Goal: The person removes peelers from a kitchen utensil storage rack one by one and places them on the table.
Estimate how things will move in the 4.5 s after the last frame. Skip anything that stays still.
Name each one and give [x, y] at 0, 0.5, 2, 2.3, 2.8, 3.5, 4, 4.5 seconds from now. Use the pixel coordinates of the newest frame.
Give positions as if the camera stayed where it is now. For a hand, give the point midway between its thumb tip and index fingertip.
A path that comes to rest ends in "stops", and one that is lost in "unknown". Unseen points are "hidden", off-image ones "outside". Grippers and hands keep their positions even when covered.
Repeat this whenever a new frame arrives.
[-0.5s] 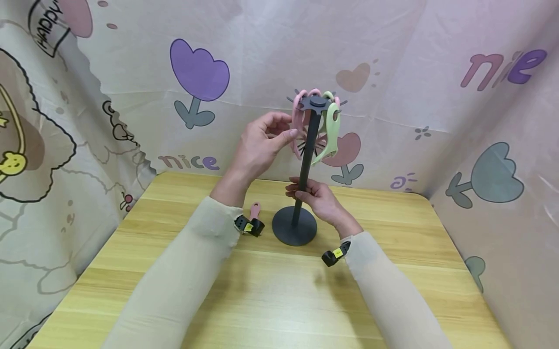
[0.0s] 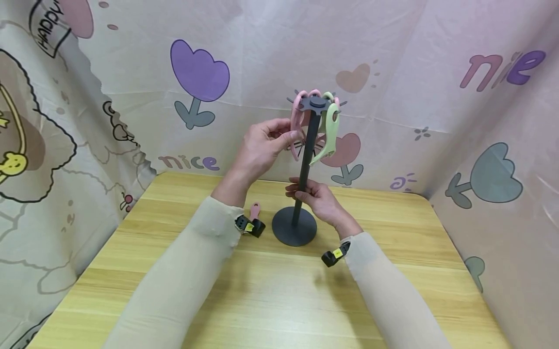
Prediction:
pink peeler: [294, 125] [292, 126] [264, 123] [259, 128] [241, 146] [223, 168] [213, 185] [210, 203]
left hand: [295, 128] [291, 126] [263, 124] [257, 130] [237, 147] [217, 168] [207, 186] [201, 206]

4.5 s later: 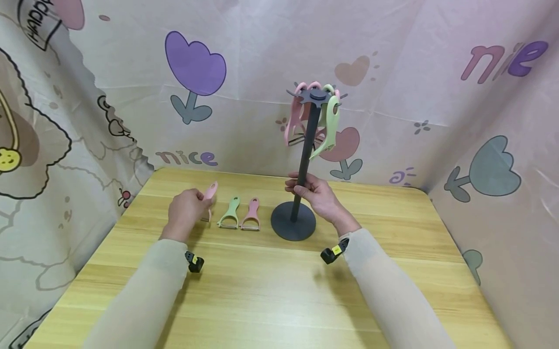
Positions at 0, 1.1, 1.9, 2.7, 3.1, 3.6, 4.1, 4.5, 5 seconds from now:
pink peeler: [209, 199] [212, 207] stops
pink peeler: hidden hidden hidden [302, 111] [301, 111] [297, 114] [288, 120] stops
left hand: [200, 202] [204, 211] stops

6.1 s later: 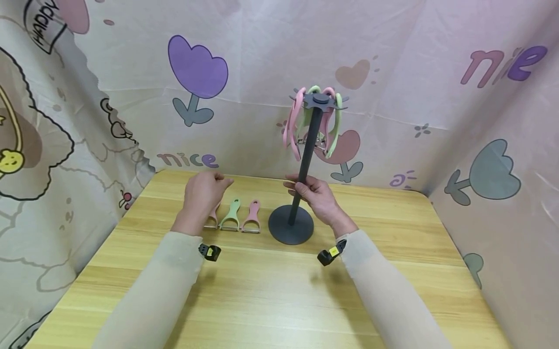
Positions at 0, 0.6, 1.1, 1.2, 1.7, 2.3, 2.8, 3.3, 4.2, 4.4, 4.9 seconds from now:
pink peeler: [293, 122] [293, 122] [293, 122] [293, 122] [293, 122] [294, 124] [293, 124] [290, 124] [286, 122] [285, 122] [280, 121]
left hand: [221, 180] [245, 147] [264, 134] [269, 132] [284, 125] [290, 127] [290, 128] [289, 126] [283, 122] [282, 123] [278, 123]

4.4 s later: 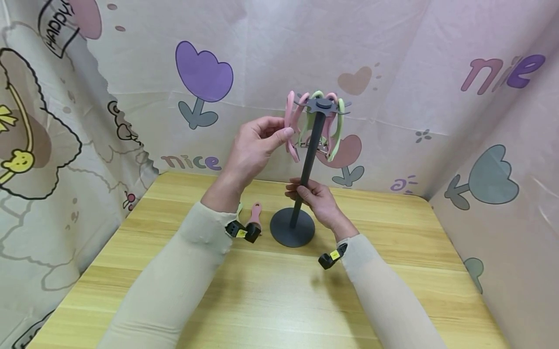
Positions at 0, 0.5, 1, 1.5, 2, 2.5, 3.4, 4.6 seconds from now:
pink peeler: [288, 125] [284, 124] [279, 124] [271, 126] [265, 133] [255, 146] [238, 165] [209, 185]
left hand: [286, 126] [282, 126] [278, 127] [269, 128] [262, 136] [252, 146] [232, 166] [203, 188]

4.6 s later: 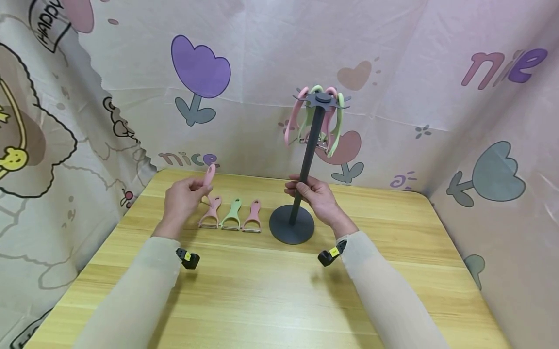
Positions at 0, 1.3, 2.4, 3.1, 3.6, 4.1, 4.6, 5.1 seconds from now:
pink peeler: [207, 182] [191, 206] [197, 208] [197, 207] [197, 208] [189, 211] stops
left hand: [201, 186] [182, 210] [185, 214] [185, 213] [186, 213] [186, 208] [197, 200] [214, 198]

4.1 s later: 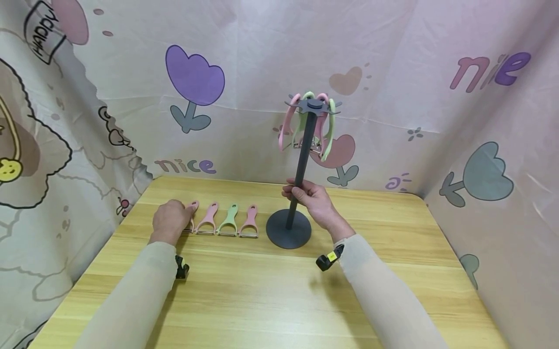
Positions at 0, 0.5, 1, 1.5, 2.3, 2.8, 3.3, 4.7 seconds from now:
left hand: [182, 215] [193, 206] [210, 204] [218, 194] [241, 160] [258, 141] [265, 136] [278, 126]

